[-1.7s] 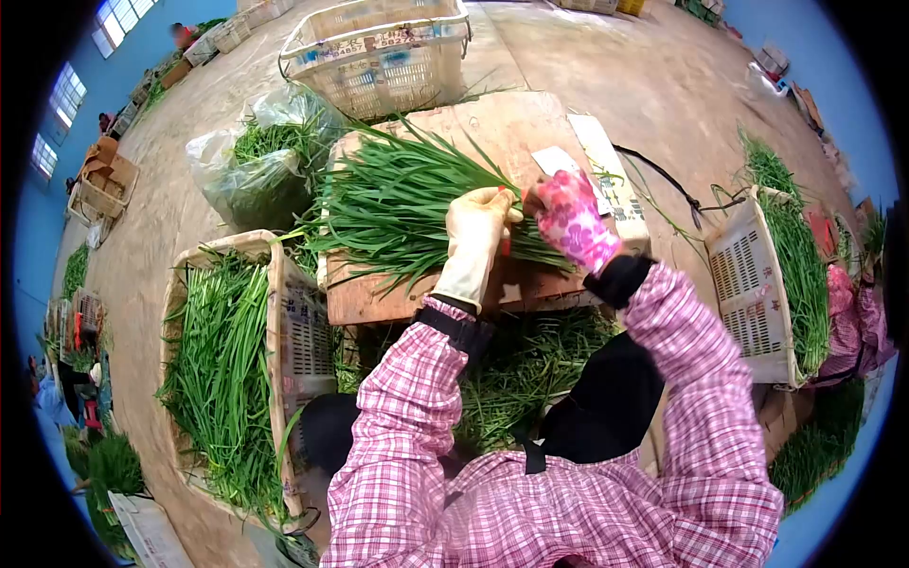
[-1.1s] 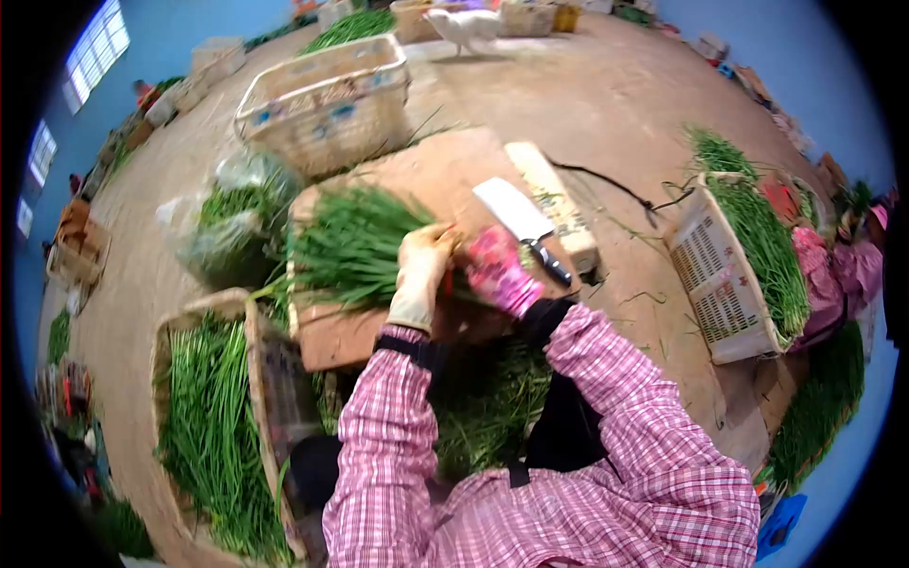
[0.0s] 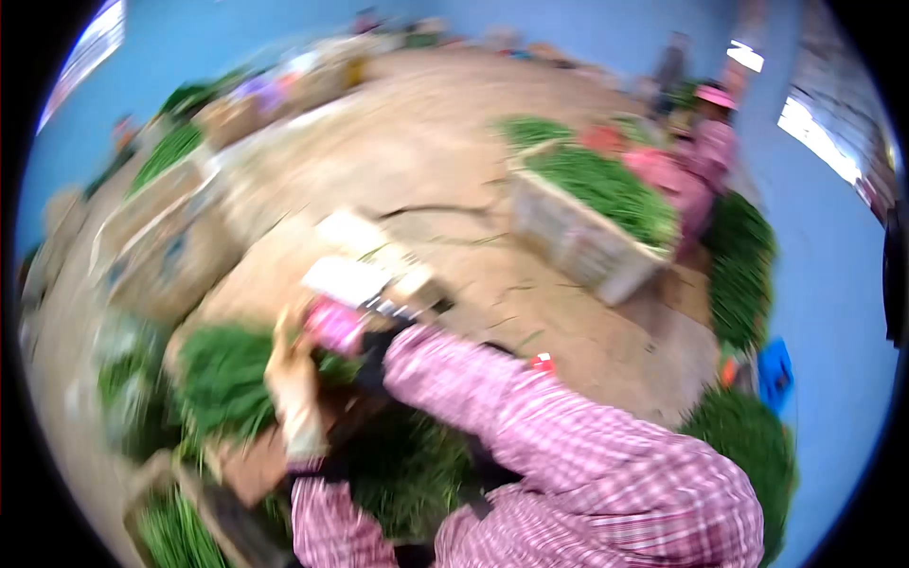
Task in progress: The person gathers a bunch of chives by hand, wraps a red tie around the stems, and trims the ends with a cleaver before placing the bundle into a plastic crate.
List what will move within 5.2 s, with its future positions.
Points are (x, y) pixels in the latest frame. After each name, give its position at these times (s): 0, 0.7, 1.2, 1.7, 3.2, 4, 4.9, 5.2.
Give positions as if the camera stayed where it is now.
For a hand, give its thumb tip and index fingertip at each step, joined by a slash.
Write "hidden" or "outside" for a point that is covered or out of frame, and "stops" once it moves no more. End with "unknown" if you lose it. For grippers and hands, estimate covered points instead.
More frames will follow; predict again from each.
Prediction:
red tie: hidden hidden hidden hidden (315, 375) (317, 361) (308, 370) (319, 357)
left hand: (307, 340)/(287, 309) (300, 359)/(280, 321) (307, 360)/(294, 325) (309, 358)/(312, 351) (299, 366)/(304, 367) (315, 366)/(296, 329) (299, 375)/(289, 356) (322, 363)/(309, 351)
right hand: (310, 328)/(316, 320) (301, 345)/(311, 342) (306, 339)/(312, 337) (328, 343)/(334, 342) (306, 342)/(315, 340) (309, 360)/(315, 345) (314, 339)/(311, 334) (309, 346)/(298, 343)

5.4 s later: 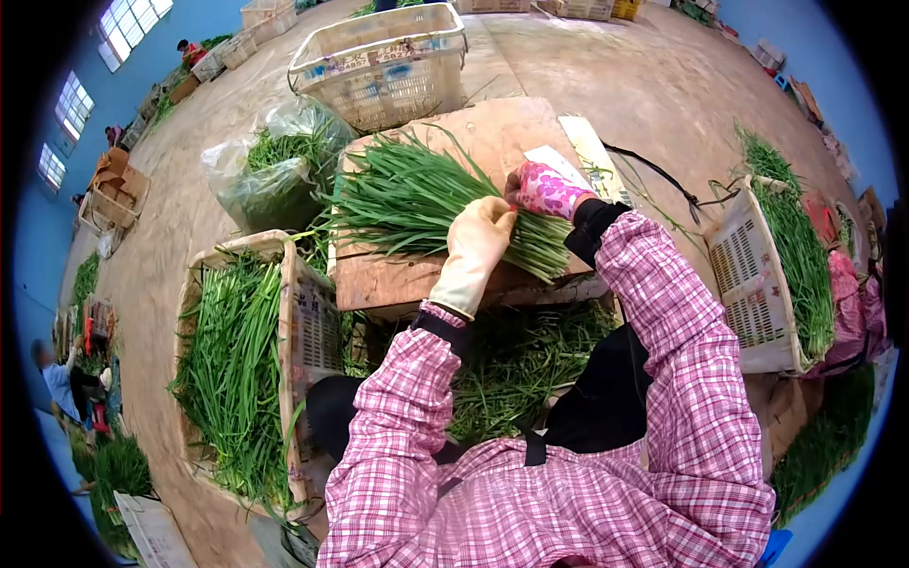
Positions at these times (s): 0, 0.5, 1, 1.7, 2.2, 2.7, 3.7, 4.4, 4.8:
bunch of green chives: (433, 199) (428, 197) (428, 198) (437, 200) (397, 226) (398, 227) (407, 229) (406, 228) (399, 226)
red tie: (513, 212) (501, 226) (501, 223) hidden hidden hidden hidden hidden hidden
cleaver with black handle: (558, 162) (558, 162) (558, 162) (572, 181) (579, 168) (550, 190) (512, 194) (517, 201) (524, 194)
left hand: (513, 215)/(501, 211) (505, 209)/(504, 199) (503, 201)/(499, 203) (513, 245)/(526, 165) (487, 236)/(489, 159) (501, 238)/(487, 203) (501, 230)/(486, 207) (500, 231)/(486, 206) (501, 231)/(488, 199)
right hand: (514, 204)/(513, 200) (520, 191)/(510, 184) (525, 210)/(530, 211) (586, 219)/(591, 215) (591, 231)/(599, 196) (559, 247)/(576, 242) (517, 243)/(532, 243) (532, 240)/(541, 257) (537, 247)/(537, 250)

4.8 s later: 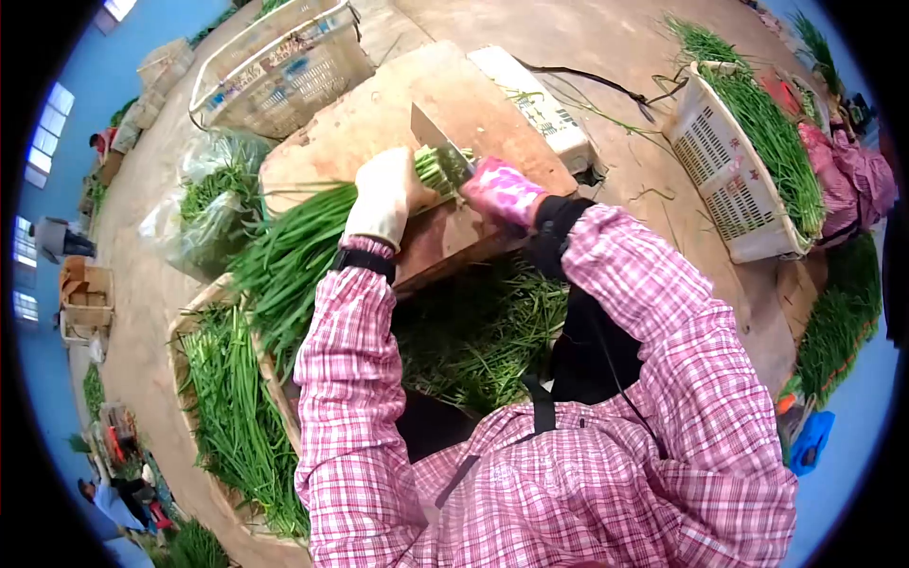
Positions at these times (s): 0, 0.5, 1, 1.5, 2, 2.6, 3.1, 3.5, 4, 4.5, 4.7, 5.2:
bunch of green chives: (327, 230) (321, 228) (324, 232) (291, 227) (302, 244) (330, 245) (334, 249) (318, 235) (345, 273) (318, 278) (307, 275) (405, 237)
red tie: hidden hidden hidden hidden hidden (376, 210) (379, 208) (366, 222) (403, 303) (379, 304) (373, 301) (481, 325)
cleaver with black handle: (443, 151) (450, 163) (459, 169) (473, 150) (511, 132) (483, 129) (491, 133) stops
left hand: (432, 198)/(409, 168) (434, 204)/(411, 173) (435, 206)/(413, 170) (394, 192)/(358, 131) (415, 204)/(389, 150) (465, 264)/(452, 229) (506, 315)/(503, 283) (465, 291)/(458, 258) (345, 348)/(386, 256) (319, 341)/(359, 275) (321, 325)/(362, 276) (455, 309)/(457, 287)
right hand: (478, 201)/(479, 204) (481, 210)/(487, 215) (493, 210)/(498, 219) (521, 175)/(518, 160) (552, 171)/(565, 165) (523, 168)/(522, 150) (425, 211)/(386, 163) (407, 241)/(409, 214) (471, 318)/(452, 327) (511, 336)/(494, 349) (523, 316)/(502, 268) (502, 322)/(483, 304)

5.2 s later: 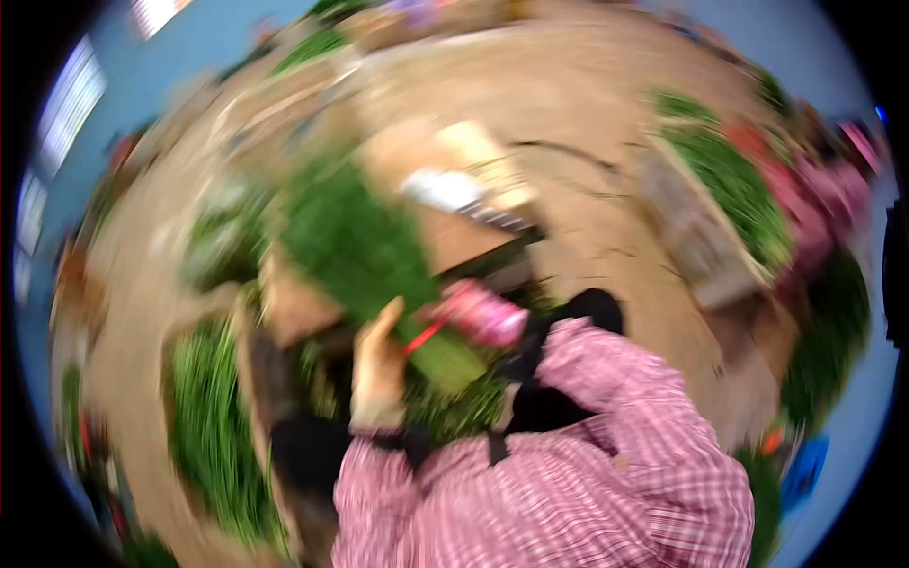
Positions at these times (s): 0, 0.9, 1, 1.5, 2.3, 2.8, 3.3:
bunch of green chives: (369, 263) (358, 302) (352, 312) (187, 446) (227, 501) (172, 459) (194, 314)
red tie: (423, 337) (428, 354) (422, 355) (232, 465) (244, 498) (190, 462) (275, 323)
left hand: (397, 311)/(403, 301) (385, 326)/(392, 313) (376, 328)/(382, 313) (187, 489)/(195, 467) (222, 518)/(229, 512) (171, 492)/(171, 470) (210, 330)/(232, 346)
right hand: (437, 331)/(424, 318) (413, 336)/(407, 323) (408, 335)/(401, 321) (368, 363)/(364, 360) (360, 405)/(371, 402) (352, 390)/(343, 386) (319, 341)/(309, 336)

